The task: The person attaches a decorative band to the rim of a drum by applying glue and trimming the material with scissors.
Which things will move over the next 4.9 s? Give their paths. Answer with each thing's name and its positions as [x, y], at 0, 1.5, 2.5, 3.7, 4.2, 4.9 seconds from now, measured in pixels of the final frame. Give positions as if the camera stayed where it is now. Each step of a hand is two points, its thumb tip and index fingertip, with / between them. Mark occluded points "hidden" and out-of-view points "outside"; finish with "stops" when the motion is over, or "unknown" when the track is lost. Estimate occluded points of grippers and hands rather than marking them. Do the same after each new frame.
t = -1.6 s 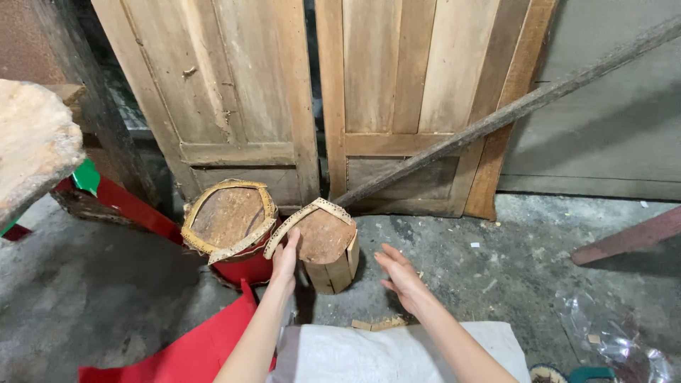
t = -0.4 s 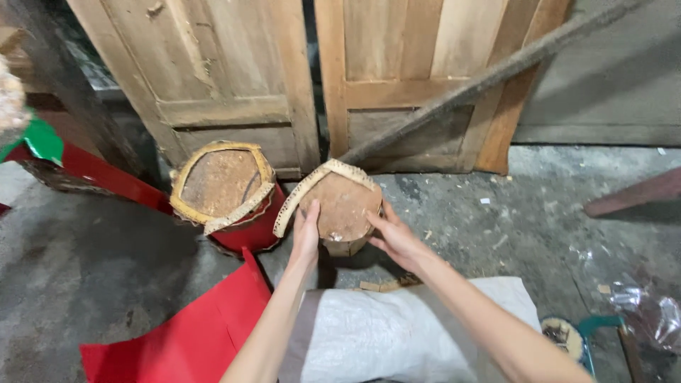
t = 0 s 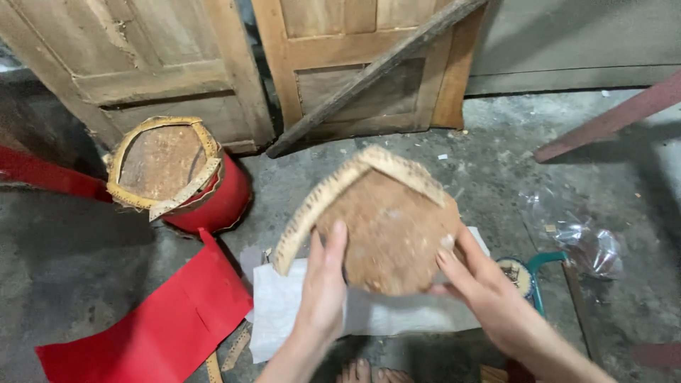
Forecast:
small wooden slat drum with hide top: [387, 230] [413, 269] stops
long curved dotted band: [313, 204] [361, 238] [362, 233] [364, 237] [362, 233] [361, 228]
short dotted band: [404, 173] [433, 222] [436, 221] [429, 225] [436, 224] [430, 214]
right hand: [441, 248]/[431, 214] [452, 273]/[474, 250] [466, 256]/[473, 224] [488, 221]/[448, 215] [498, 230]/[458, 211] [463, 260]/[461, 226]

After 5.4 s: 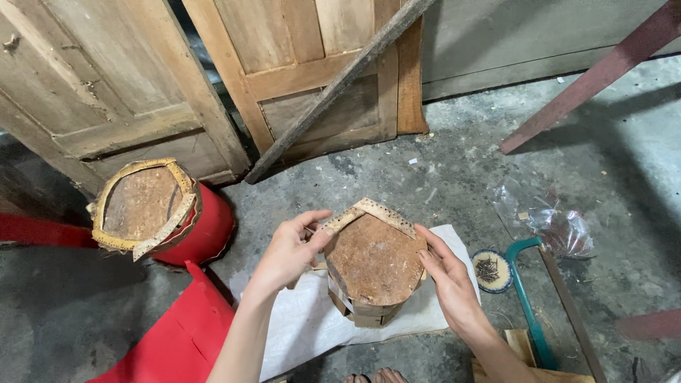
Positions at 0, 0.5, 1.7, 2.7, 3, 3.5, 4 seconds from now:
long curved dotted band: [322, 235] [320, 234] [310, 239] [322, 256] [325, 250] [331, 243] [331, 242]
left hand: [329, 232]/[334, 215] [329, 233]/[335, 218] [314, 242]/[323, 218] [329, 240]/[342, 228] [337, 230]/[347, 219] [356, 240]/[350, 215] [352, 240]/[351, 219]
right hand: [421, 253]/[416, 225] [417, 247]/[415, 220] [423, 267]/[421, 231] stops

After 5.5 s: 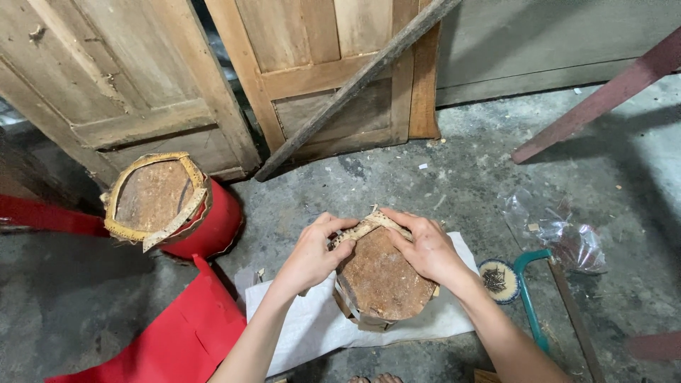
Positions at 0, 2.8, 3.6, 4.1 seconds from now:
small wooden slat drum with hide top: [385, 277] [399, 265] [400, 272] [401, 271]
long curved dotted band: [336, 243] [368, 225] [374, 233] [373, 234]
left hand: [351, 244]/[358, 222] outside outside outside
right hand: [386, 231]/[379, 211] [408, 214]/[398, 198] [412, 223]/[399, 202] [413, 221]/[399, 204]

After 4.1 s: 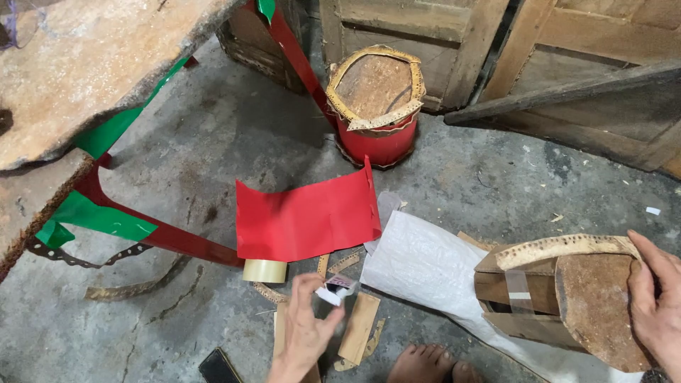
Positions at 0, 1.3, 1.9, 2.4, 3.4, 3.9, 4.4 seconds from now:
small wooden slat drum with hide top: [572, 302] [568, 300] [567, 299] [567, 298] [579, 298] [587, 298] [592, 300]
long curved dotted band: [564, 245] [562, 245] [559, 242] [561, 242] [548, 241] [555, 238] [556, 240]
white 502 glue box: [336, 289] [308, 294] [303, 298] [292, 292] [292, 289] [317, 286] [365, 280]
left hand: [339, 304]/[321, 285] [289, 289]/[299, 293] [295, 308]/[293, 302] [278, 302]/[279, 297] [441, 357]/[439, 350] unknown

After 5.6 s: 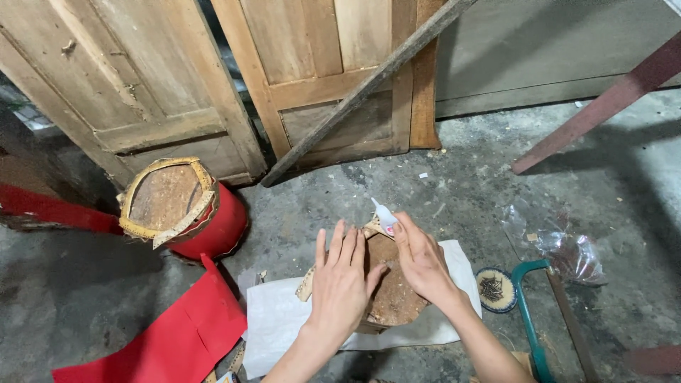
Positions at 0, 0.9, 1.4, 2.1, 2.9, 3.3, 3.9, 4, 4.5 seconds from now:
small wooden slat drum with hide top: [385, 285] [396, 282] stops
small white glue bottle: [385, 218] [420, 208] [409, 239] [407, 236] [393, 226] stops
right hand: [396, 227]/[387, 229] [428, 218]/[415, 213] [419, 243]/[414, 242] [418, 246]/[417, 236] [393, 229]/[395, 220] [395, 225]/[395, 216] [397, 219]/[397, 217] stops

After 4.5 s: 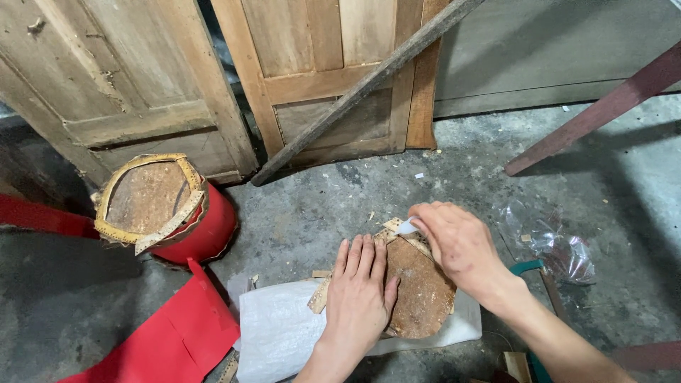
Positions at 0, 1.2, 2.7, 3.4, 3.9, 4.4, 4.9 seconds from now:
small white glue bottle: [408, 226] [421, 225] [415, 225] [427, 217] [464, 214] [441, 232] [439, 233]
right hand: [415, 224]/[412, 217] [409, 231]/[407, 223] [407, 228]/[419, 235] [425, 217]/[426, 222] [460, 202]/[448, 205] [416, 230]/[414, 233] [414, 235]/[404, 230]

